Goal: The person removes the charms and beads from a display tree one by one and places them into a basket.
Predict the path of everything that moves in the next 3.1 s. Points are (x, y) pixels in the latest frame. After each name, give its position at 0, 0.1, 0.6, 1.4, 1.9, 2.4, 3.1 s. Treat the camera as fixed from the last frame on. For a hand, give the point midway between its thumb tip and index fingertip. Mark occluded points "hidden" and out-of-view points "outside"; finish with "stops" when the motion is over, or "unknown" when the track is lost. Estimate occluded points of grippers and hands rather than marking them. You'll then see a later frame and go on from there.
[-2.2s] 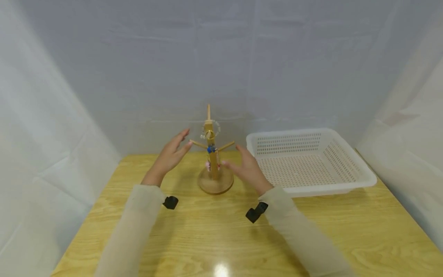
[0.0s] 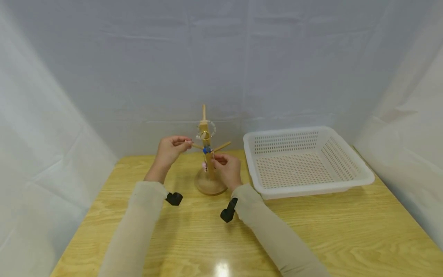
small red charm: hidden hidden (215, 168) (219, 165) (226, 159) (232, 156) (241, 155)
right hand: (207, 158) (208, 158) (209, 156) (215, 151) (220, 147) (227, 144) (238, 141)

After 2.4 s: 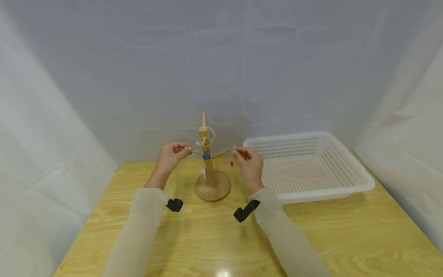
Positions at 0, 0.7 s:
small red charm: (232, 162) (241, 161)
right hand: (227, 149) (238, 147)

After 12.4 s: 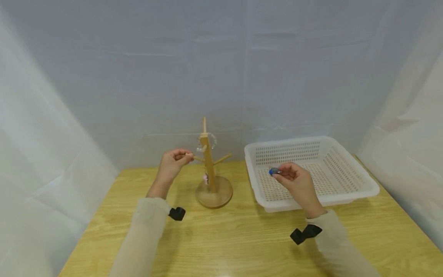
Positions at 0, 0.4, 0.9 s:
blue charm with gold ring: (274, 172) (282, 174) (285, 172)
right hand: (268, 172) (275, 175) (279, 172)

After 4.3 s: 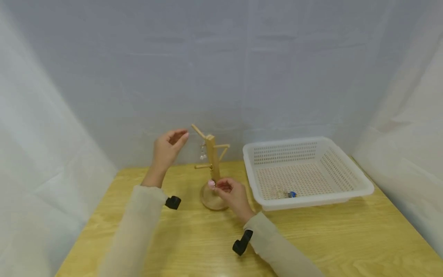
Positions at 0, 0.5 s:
left hand: (185, 133) (193, 125)

